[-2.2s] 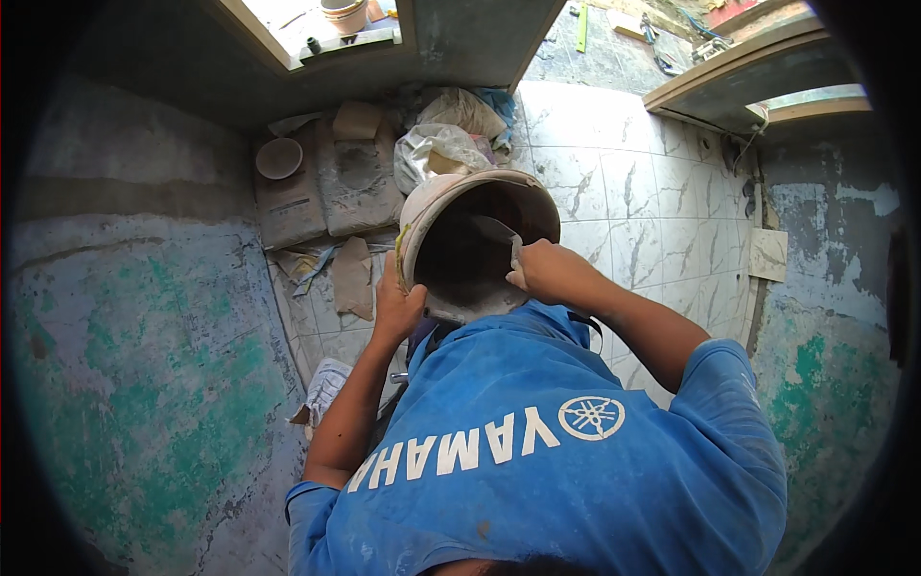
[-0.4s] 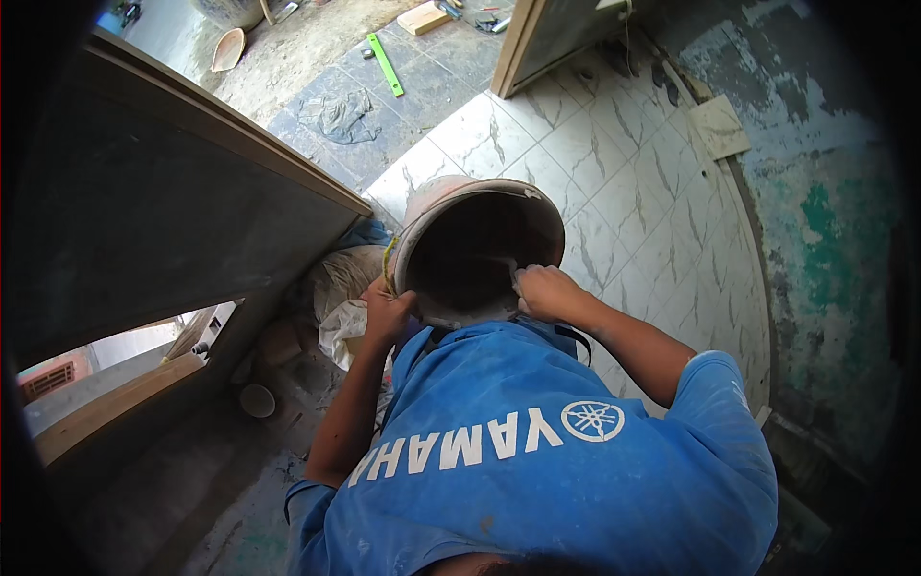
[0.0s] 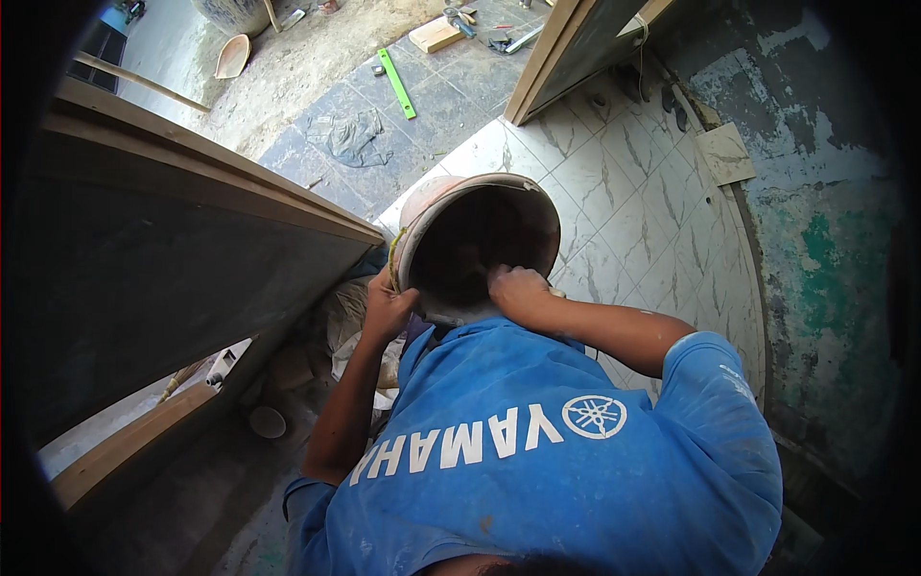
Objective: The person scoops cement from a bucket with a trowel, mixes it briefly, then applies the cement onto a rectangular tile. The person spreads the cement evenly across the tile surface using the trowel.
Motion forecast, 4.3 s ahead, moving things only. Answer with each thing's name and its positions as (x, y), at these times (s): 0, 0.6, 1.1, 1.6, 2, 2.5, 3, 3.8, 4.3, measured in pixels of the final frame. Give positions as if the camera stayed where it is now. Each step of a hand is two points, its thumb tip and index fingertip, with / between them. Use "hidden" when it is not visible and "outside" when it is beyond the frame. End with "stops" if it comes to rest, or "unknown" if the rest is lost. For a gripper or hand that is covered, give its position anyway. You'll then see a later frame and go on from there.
white cement bucket with yellow handle: (475, 248) (439, 141) (415, 62) (395, 34) (331, 17) (252, 39) (225, 36) (239, 45) (278, 35)
trowel with wooden handle: (485, 271) (463, 159) (429, 66) (392, 27) (350, 25) (268, 28) (238, 21) (242, 27) (283, 21)
left hand: (414, 292)/(420, 263) (390, 161)/(387, 139) (377, 74)/(372, 58) (351, 41)/(349, 28) (282, 32)/(282, 21) (218, 58)/(214, 50) (198, 55)/(195, 51) (224, 55)/(222, 54) (260, 48)/(261, 48)
right hand: (502, 284)/(503, 274) (497, 153)/(478, 149) (460, 71)/(450, 71) (422, 34)/(417, 31) (353, 20)/(353, 15) (272, 27)/(274, 24) (237, 22)/(241, 26) outside outside

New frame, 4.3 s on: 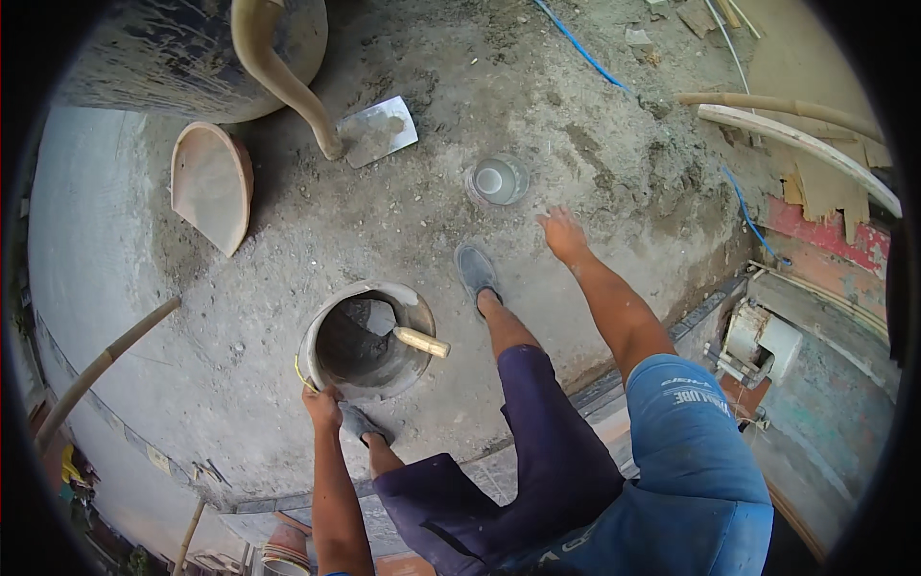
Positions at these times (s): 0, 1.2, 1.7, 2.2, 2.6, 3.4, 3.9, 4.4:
white cement bucket with yellow handle: (368, 341) (393, 249) stops
trowel with wooden handle: (397, 331) (413, 261) stops
small clear plastic cup: (492, 180) (500, 164) (415, 248) (156, 480) (136, 493) (188, 482) (216, 508) (190, 491)
left hand: (329, 395)/(324, 375) (383, 446)/(369, 443) (422, 520)/(423, 519) (325, 544)/(338, 540) (208, 520)/(220, 519) (144, 484)/(155, 484) (129, 470)/(136, 467) (124, 459)/(131, 456)
right hand: (533, 229)/(528, 222) (513, 166)/(513, 157) (440, 264)/(437, 250) (170, 490)/(166, 484) (138, 497)/(136, 494) (182, 485)/(183, 484) (213, 506)/(212, 502) (189, 492)/(189, 490)

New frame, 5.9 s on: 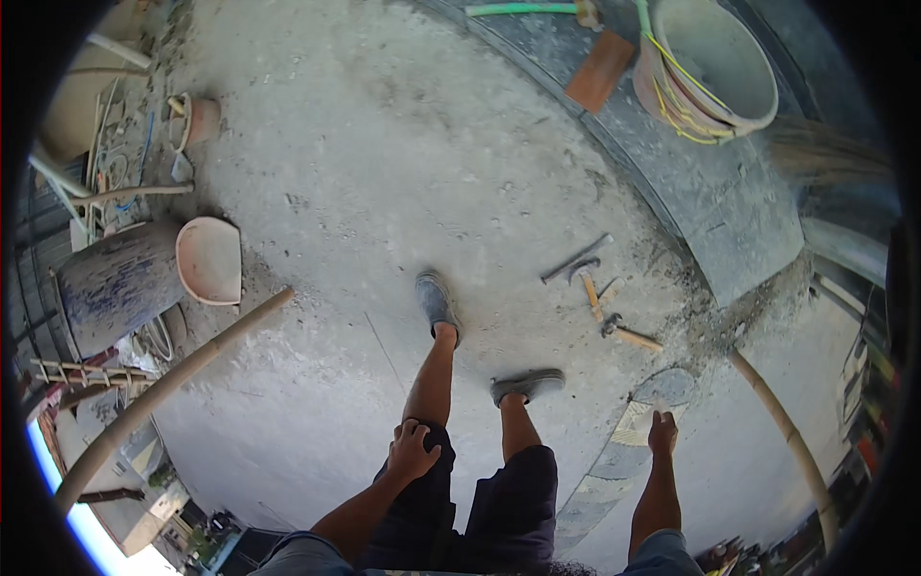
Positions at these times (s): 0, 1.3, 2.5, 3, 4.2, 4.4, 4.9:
small clear plastic cup: (665, 410) (307, 51) (148, 104) (157, 120) stops
left hand: (434, 448)/(422, 430) (159, 315)/(167, 317) (92, 161)/(97, 162) unknown
right hand: (653, 410)/(656, 414) (196, 56)/(208, 47) (105, 115)/(107, 114) (116, 68)/(120, 70) (109, 86)/(111, 88) (112, 83)/(113, 85) (105, 106)/(106, 106)

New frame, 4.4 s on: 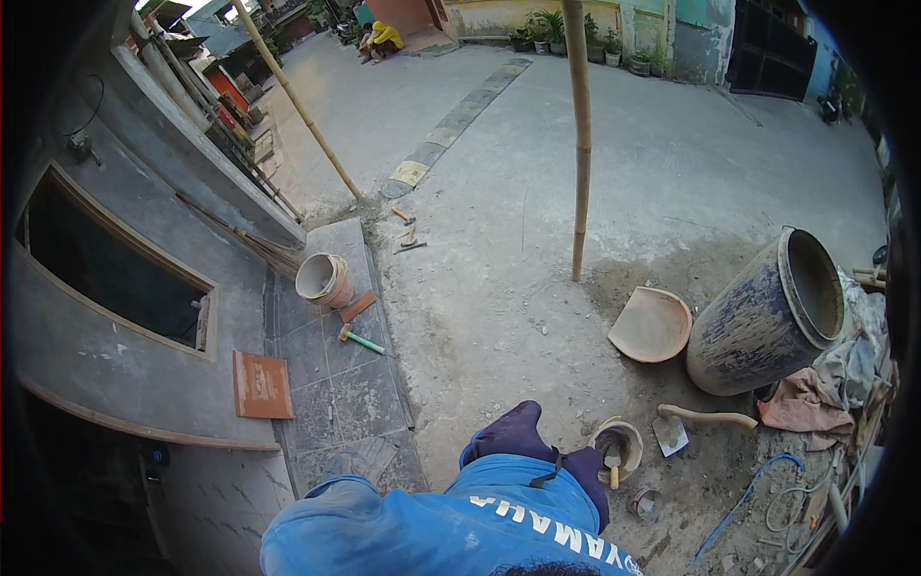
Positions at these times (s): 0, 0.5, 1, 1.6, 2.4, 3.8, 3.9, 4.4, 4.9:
white cement bucket with yellow handle: (616, 446) (616, 446) (616, 446) (607, 441) (459, 216) (374, 256) (377, 263) (407, 289) (398, 279)
trowel with wooden handle: (613, 467) (613, 467) (613, 467) (612, 463) (469, 234) (383, 253) (386, 261) (416, 284) (402, 286)
left hand: (428, 509)/(431, 506) (444, 464)/(442, 458) (501, 521)/(487, 496) (503, 499)/(483, 481) (444, 371)/(441, 376) (414, 244)/(401, 269) (417, 255)/(406, 281) (417, 295)/(419, 307) (412, 281)/(407, 289)
right hand: (590, 515)/(595, 516) (635, 521)/(640, 524) (609, 457)/(618, 445) (617, 458)/(622, 453) (469, 220)/(477, 215) (387, 241)/(389, 241) (391, 249)/(392, 249) (392, 267)/(388, 268) (402, 270)/(396, 275)

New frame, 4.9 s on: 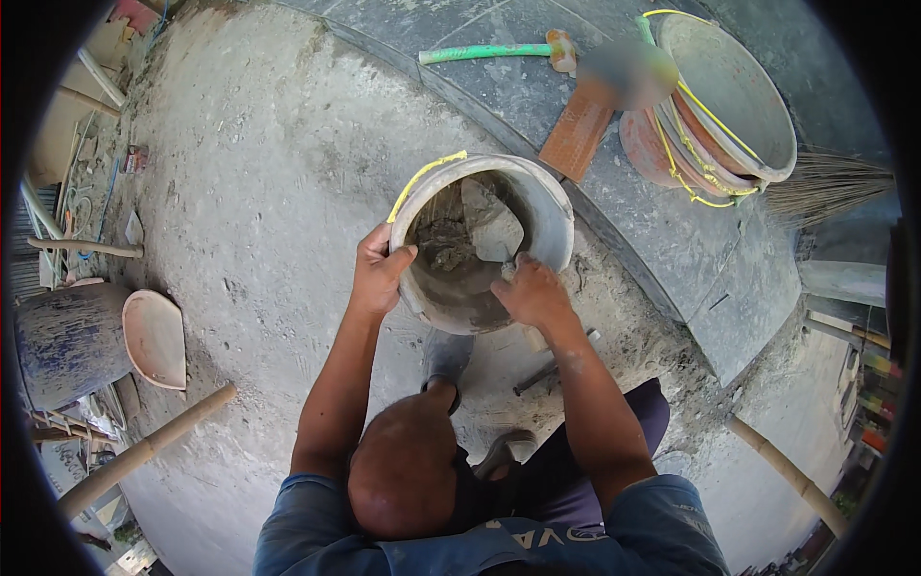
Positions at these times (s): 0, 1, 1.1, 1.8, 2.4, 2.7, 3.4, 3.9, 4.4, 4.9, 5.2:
white cement bucket with yellow handle: (479, 240) (479, 232) (478, 233) (468, 230) (472, 239) (468, 236) (462, 227) (474, 234) (494, 244) stops
trowel with wooden handle: (502, 249) (512, 251) (519, 239) (441, 245) (454, 269) (460, 205) (452, 200) (457, 221) (477, 251) (509, 257) (482, 285)
left hand: (413, 249)/(416, 219) (418, 238)/(423, 208) (416, 238)/(420, 209) (388, 214)/(394, 197) (393, 229)/(399, 206) (384, 219)/(390, 197) (382, 198)/(391, 182) (396, 206)/(403, 190) (432, 220)/(436, 208) (440, 222)/(444, 207) (443, 225)/(448, 212)
right hand: (502, 285)/(525, 266) (521, 301)/(522, 272) (525, 292)/(526, 263) (464, 302)/(465, 253) (494, 319)/(476, 269) (470, 290)/(472, 235) (440, 254)/(440, 231) (477, 286)/(476, 247) (488, 298)/(494, 273) (504, 285)/(516, 290) (475, 296)/(489, 316)

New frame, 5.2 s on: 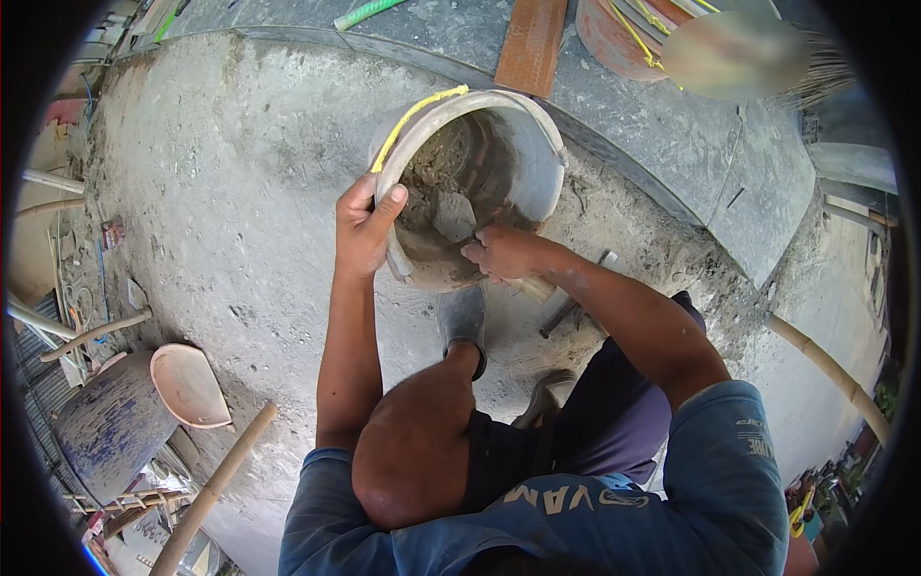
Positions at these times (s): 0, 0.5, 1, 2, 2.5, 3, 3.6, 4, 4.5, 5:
white cement bucket with yellow handle: (466, 187) (459, 190) (460, 194) (447, 179) (370, 158) stops
trowel with wooden handle: (472, 235) (498, 203) (478, 237) (467, 263) (604, 275) (637, 308) (704, 345) hidden hidden outside
narrow rectangular terracotta tile: (531, 45) (531, 45) (531, 45) (531, 45) (531, 45) (534, 25) (535, 103) (243, 459) outside outside
left hand: (401, 189)/(404, 172) (390, 190)/(393, 174) (394, 198)/(391, 167) (356, 190)/(360, 170) (291, 141)/(268, 137) (553, 69)/(495, 31) (548, 103)/(530, 94) (267, 472)/(261, 426) outside outside
right hand: (468, 249)/(490, 266) (511, 247)/(523, 223) (485, 278)/(503, 265) (460, 278)/(469, 293) (625, 328)/(606, 336) (649, 356)/(628, 356) (708, 411)/(679, 408) unknown

